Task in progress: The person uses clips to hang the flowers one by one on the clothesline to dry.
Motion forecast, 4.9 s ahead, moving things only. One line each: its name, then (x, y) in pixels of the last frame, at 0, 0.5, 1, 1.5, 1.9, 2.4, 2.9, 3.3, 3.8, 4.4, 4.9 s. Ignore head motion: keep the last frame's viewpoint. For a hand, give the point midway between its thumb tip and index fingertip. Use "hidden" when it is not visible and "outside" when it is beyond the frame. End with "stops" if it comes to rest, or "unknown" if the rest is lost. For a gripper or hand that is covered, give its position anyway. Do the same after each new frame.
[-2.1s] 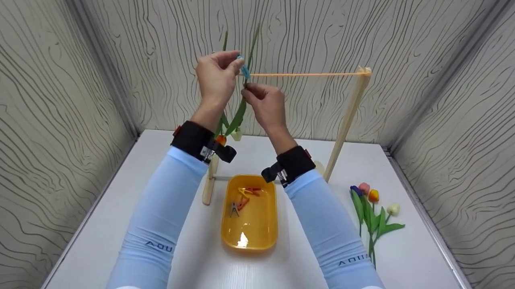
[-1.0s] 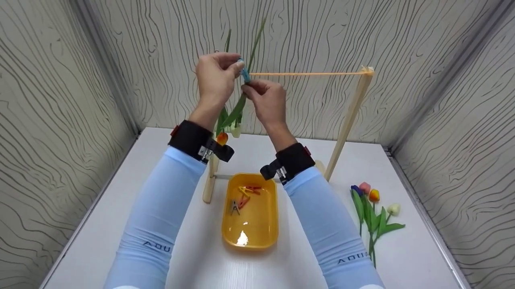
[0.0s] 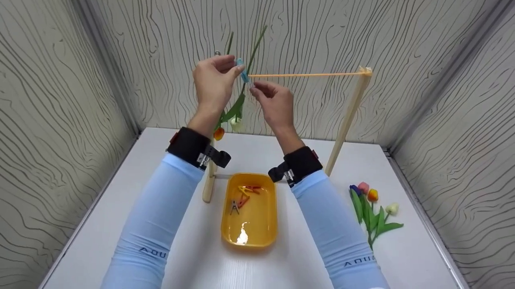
red clip: (242, 201) (242, 201) (242, 201) (242, 201) (242, 201) (247, 197) (252, 193) (256, 190) (269, 179) (274, 176) (273, 175)
left hand: (245, 69) (240, 75) (244, 106) (252, 148) (254, 183) (254, 205) (257, 208) (267, 197) (276, 187) (281, 179) (279, 176)
right hand: (258, 93) (278, 114) (295, 132) (298, 154) (290, 180) (283, 193) (279, 196) (278, 194) (276, 193) (278, 189) (277, 187)

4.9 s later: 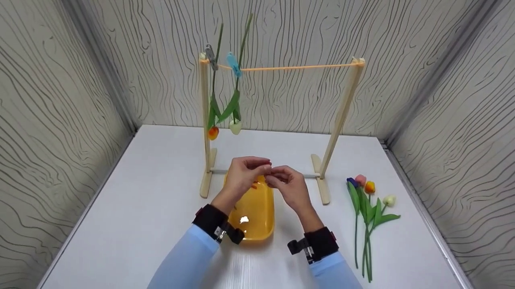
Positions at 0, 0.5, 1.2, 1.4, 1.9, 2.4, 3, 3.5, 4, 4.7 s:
red clip: (269, 169) (267, 170) (267, 172) (266, 171) (267, 173) (264, 173) (264, 172) (265, 171) (266, 170) (267, 150)
pink tulip: (366, 218) (366, 218) (366, 218) (366, 218) (366, 218) (336, 209) (324, 212) (323, 211) (318, 192) (296, 152)
dark blue tulip: (356, 216) (356, 216) (356, 216) (356, 216) (353, 217) (335, 216) (339, 202) (339, 200) hidden hidden
left hand: (275, 170) (275, 168) (275, 169) (274, 169) (274, 170) (273, 170) (272, 170) (272, 169) (273, 167) (274, 147)
right hand: (273, 181) (273, 180) (306, 201) (336, 215) (355, 227) (335, 227) (327, 225) (329, 222) (323, 205) (302, 162)

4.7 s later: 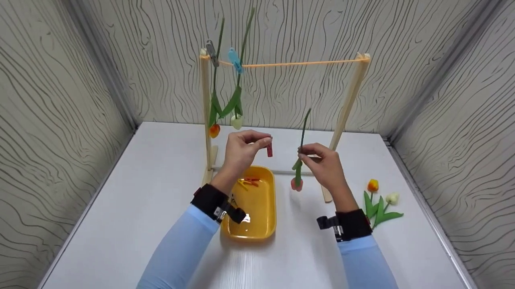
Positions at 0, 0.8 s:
red clip: (270, 149) (271, 93)
pink tulip: (301, 153) (280, 108)
left hand: (276, 145) (278, 90)
right hand: (305, 160) (285, 118)

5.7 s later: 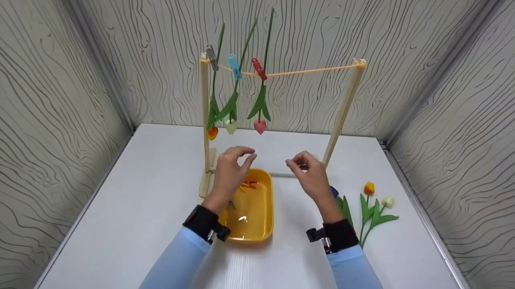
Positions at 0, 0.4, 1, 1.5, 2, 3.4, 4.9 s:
gray clip: (232, 205) (237, 208) (243, 211) (247, 213) hidden (266, 174) (267, 171)
left hand: (262, 160) (251, 199) (247, 208) (252, 216) (249, 211) (273, 180) (274, 172)
right hand: (295, 169) (282, 189) (278, 193) (278, 195) (276, 195) (273, 187) (273, 180)

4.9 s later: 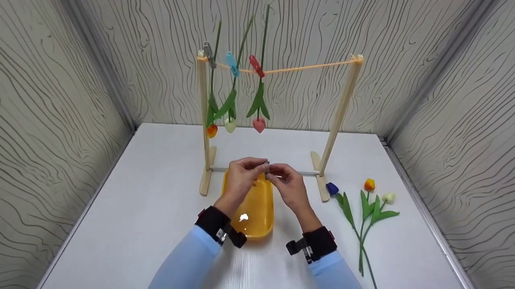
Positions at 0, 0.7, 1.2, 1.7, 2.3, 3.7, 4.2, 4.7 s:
dark blue tulip: (353, 225) (353, 225) (353, 225) (337, 222) (320, 218) stops
gray clip: (266, 168) (262, 174) (259, 176) (259, 177) (259, 177) (267, 165) (277, 144) (284, 75)
orange-yellow tulip: (364, 220) (364, 220) (363, 217) (348, 217) (330, 216) (321, 179) (313, 146) (302, 108)
left hand: (273, 169) (269, 171) (267, 173) (265, 174) (267, 175) (274, 163) (285, 141) (292, 75)
right hand: (273, 177) (288, 193) (365, 229) unknown

